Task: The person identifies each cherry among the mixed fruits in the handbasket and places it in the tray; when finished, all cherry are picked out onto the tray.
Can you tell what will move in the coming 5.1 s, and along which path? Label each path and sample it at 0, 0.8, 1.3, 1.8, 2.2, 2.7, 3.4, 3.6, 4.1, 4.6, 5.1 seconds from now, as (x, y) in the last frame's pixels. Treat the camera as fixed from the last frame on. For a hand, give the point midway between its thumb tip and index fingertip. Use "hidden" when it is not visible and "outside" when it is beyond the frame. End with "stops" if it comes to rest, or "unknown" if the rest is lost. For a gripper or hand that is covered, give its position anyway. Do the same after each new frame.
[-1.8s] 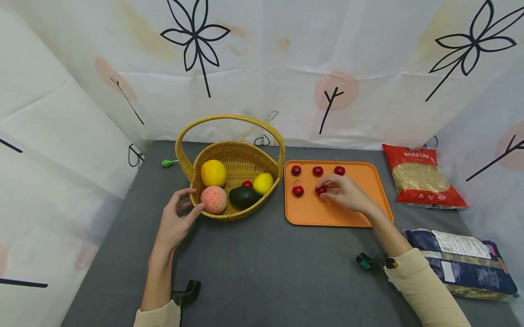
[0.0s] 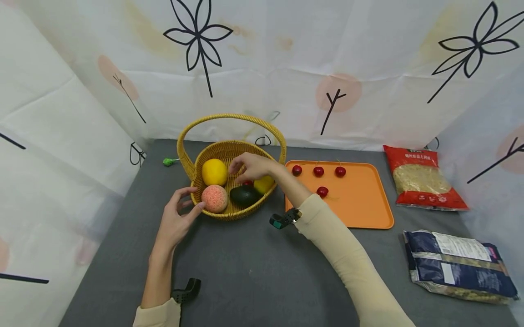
red cherry: (247, 183) (232, 186) (231, 188) (231, 181) (237, 181) (285, 189) (338, 185) (342, 185) (343, 190) (343, 189) hidden
right hand: (231, 178) (230, 186) (228, 188) (227, 183) (232, 184) (284, 193) (336, 185) (341, 187) (341, 192) (338, 188) (319, 193)

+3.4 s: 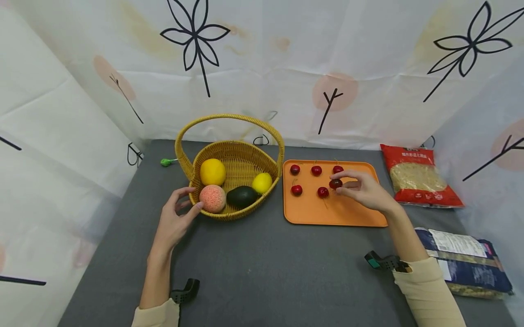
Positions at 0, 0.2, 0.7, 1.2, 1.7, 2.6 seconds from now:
right hand: (333, 184) (339, 185) (339, 191) (336, 186) (317, 192) (313, 192)

